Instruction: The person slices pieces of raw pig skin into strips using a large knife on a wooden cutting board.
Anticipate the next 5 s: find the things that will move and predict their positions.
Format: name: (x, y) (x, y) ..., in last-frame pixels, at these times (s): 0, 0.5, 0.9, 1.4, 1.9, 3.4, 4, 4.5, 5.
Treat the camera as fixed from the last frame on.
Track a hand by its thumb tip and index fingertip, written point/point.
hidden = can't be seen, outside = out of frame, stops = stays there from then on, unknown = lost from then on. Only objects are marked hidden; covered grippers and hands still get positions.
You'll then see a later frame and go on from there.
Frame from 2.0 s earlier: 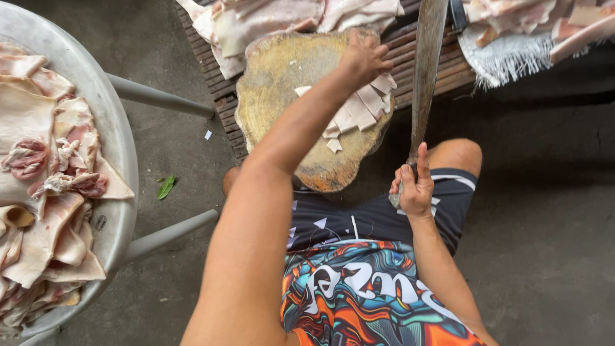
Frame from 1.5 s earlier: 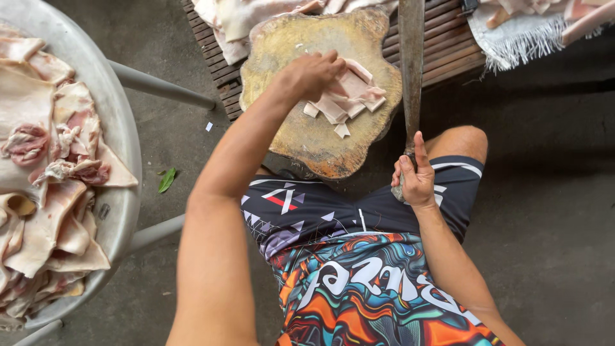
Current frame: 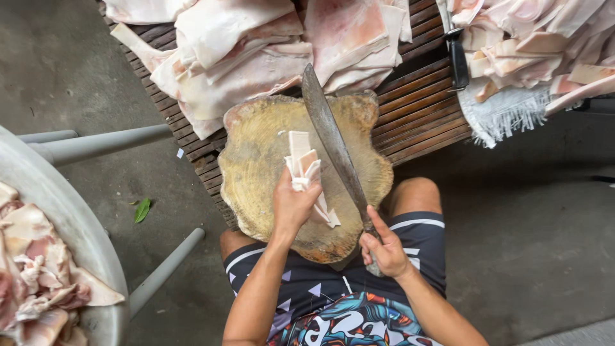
large knife: (338, 154) (596, 25) outside (399, 131) (370, 146) (426, 91) (365, 149) (315, 191) (317, 196)
bunch of pale pig skin strips: (306, 175) outside outside hidden hidden hidden hidden hidden hidden
pink pig skin piece: (344, 34) (344, 34) (344, 34) (344, 34) (344, 34) (361, 23) (308, 196) (303, 189) (307, 191)
left hand: (316, 184)/(307, 165) outside outside (318, 214)/(302, 193) (341, 225)/(339, 214) (352, 60)/(355, 53) (294, 222)/(289, 192) (283, 198)/(279, 178) (285, 204)/(282, 184)
right hand: (365, 238)/(368, 205) (568, 207)/outside outside (431, 231)/(436, 190) (398, 243)/(403, 205) (410, 186)/(431, 156) (381, 232)/(389, 200) (348, 246)/(345, 222) (349, 251)/(343, 236)

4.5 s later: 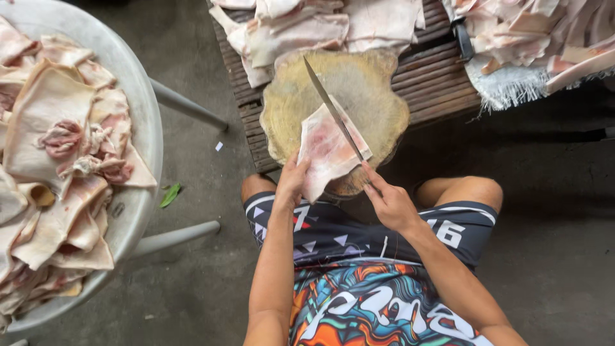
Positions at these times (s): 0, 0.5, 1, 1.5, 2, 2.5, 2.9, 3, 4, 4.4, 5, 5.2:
large knife: (341, 123) (342, 133) (358, 123) (351, 133) (347, 121) (352, 151) (351, 105) (345, 113) (328, 149) (342, 129) (404, 126) (334, 140)
pink pig skin piece: (329, 147) (331, 151) (330, 147) (330, 141) (329, 143) (299, 147) (319, 146) (318, 146) (322, 147) (336, 133) stops
left hand: (309, 157)/(308, 144) (310, 164)/(309, 150) (312, 159)/(311, 148) (310, 166)/(308, 154) (312, 162)/(311, 152) (291, 154)/(292, 147) (310, 160)/(305, 150) (307, 163)/(302, 152) (309, 172)/(305, 153) (317, 159)/(314, 146) (323, 171)/(313, 165) (322, 171)/(313, 164)
right hand: (366, 186)/(365, 156) (366, 196)/(362, 170) (378, 188)/(379, 162) (372, 200)/(372, 172) (369, 203)/(364, 182) (387, 210)/(385, 181) (384, 193)/(385, 163) (380, 200)/(381, 169) (357, 207)/(354, 182) (374, 201)/(372, 176) (407, 227)/(421, 204) (370, 208)/(369, 184)

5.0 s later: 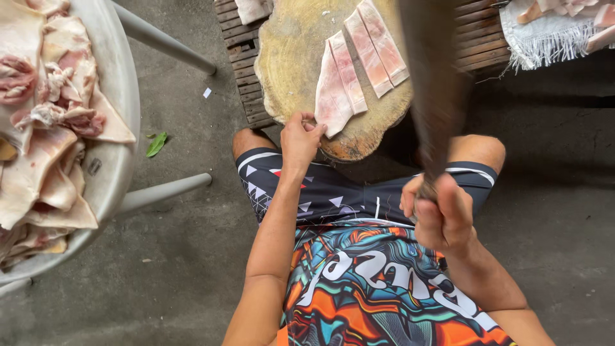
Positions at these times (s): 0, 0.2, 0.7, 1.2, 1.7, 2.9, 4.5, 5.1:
large knife: (432, 82) (340, 92) (419, 80) (365, 81) (428, 65) (392, 55) outside outside
pink pig skin piece: (342, 85) (342, 84) (359, 66) (359, 66) (383, 42) (349, 54) hidden hidden
left hand: (324, 127)/(314, 120) (323, 127)/(313, 118) (310, 130)/(307, 128) (326, 111)/(319, 104) (362, 91)/(360, 40) (338, 90)/(334, 76) outside (363, 8)/(342, 17)
right hand: (418, 199)/(441, 178) (374, 172)/(376, 146) (403, 201)/(425, 187) (381, 164)/(394, 128) (409, 147)/(414, 122) (398, 150)/(394, 123) (510, 9)/outside (476, 55)/(471, 31)

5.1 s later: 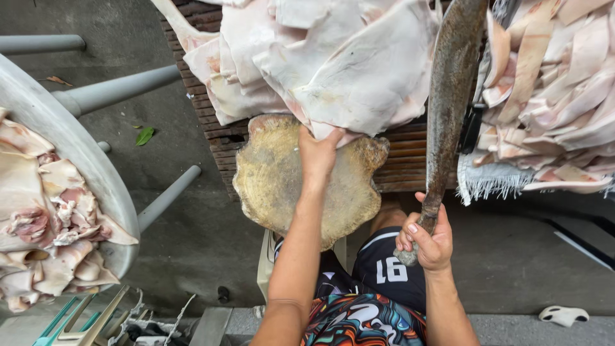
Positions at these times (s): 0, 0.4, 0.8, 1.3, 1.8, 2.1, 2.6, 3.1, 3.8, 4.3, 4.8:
large knife: (447, 111) (411, 127) (421, 144) (367, 172) (343, 187) (340, 202) (353, 201) (323, 190) (327, 203) (320, 197) (372, 307)
white pig skin piece: (363, 75) (377, 73) (380, 89) (285, 170) (277, 171) (278, 172) (286, 170) (285, 176) (282, 175) (290, 179) (292, 177)
pig skin sheet with red meat patch: (288, 62) (294, 61) (325, 223) stops
left hand: (339, 129)/(322, 118) (352, 101)/(321, 67) (350, 133)/(355, 121) (244, 188)/(229, 168) (268, 193)/(241, 180) (239, 181)/(216, 173) (266, 184)/(258, 164) (254, 181)/(249, 167) (250, 181)/(241, 162) (267, 182)/(264, 164) (264, 181)/(261, 163)
right hand: (412, 226)/(420, 194) (381, 232)/(389, 203) (382, 228)/(389, 201) (356, 242)/(361, 218) (341, 236)/(344, 215) (336, 244)/(339, 221) (354, 241)/(362, 216) (337, 238)/(339, 222) (340, 246)/(341, 235) (332, 244)/(335, 229) (343, 317)/(354, 340)

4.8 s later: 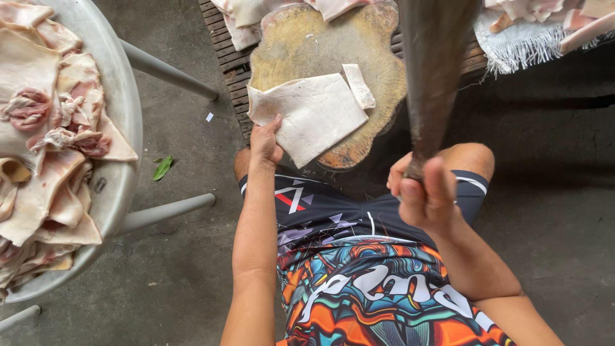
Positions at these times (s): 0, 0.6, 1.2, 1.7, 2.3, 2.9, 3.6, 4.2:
large knife: (432, 82) (358, 75) (429, 86) (349, 102) (316, 87) (329, 106) (320, 86) (324, 104)
white pig skin piece: (309, 115) (309, 114) (312, 113) (310, 111) (307, 116) (312, 116) (317, 104) (321, 108)
left hand: (281, 111)/(276, 98) (289, 104)/(281, 92) (291, 109)/(287, 96) (294, 103)/(290, 92) (277, 103)/(279, 98) (281, 107)/(284, 100) (289, 99)/(288, 93) (290, 104)/(286, 98)
right hand: (403, 179)/(427, 154) (381, 156)/(383, 126) (413, 185)/(435, 163) (374, 161)/(373, 132) (354, 166)/(351, 134) (361, 167)/(358, 140) (359, 163)/(354, 132) (359, 163)/(354, 139)

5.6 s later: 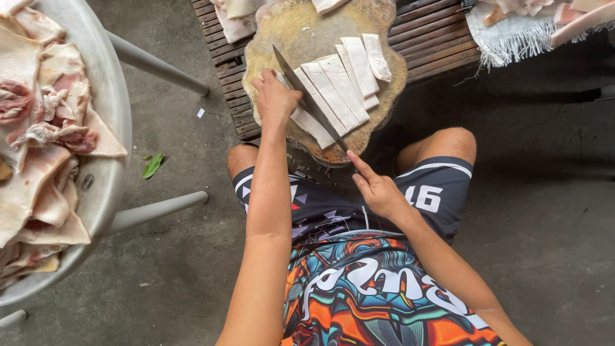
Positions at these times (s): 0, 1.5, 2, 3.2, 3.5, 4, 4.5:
large knife: (317, 111) (307, 102) (404, 95) (409, 84) (412, 63) (433, 46) outside
white pig skin piece: (327, 96) (337, 100) (331, 98) (334, 85) (333, 87) (369, 36) hidden
left hand: (298, 96)/(270, 75) (290, 122)/(277, 107) (303, 150)/(347, 95) (343, 99)/(353, 82) (345, 106)/(355, 85) (375, 26)/(360, 19) outside
right hand: (355, 177)/(351, 148) (336, 174)/(338, 145) (390, 162)/(397, 134) (393, 162)/(406, 133) (398, 152)/(411, 123) (445, 143)/(462, 103) outside

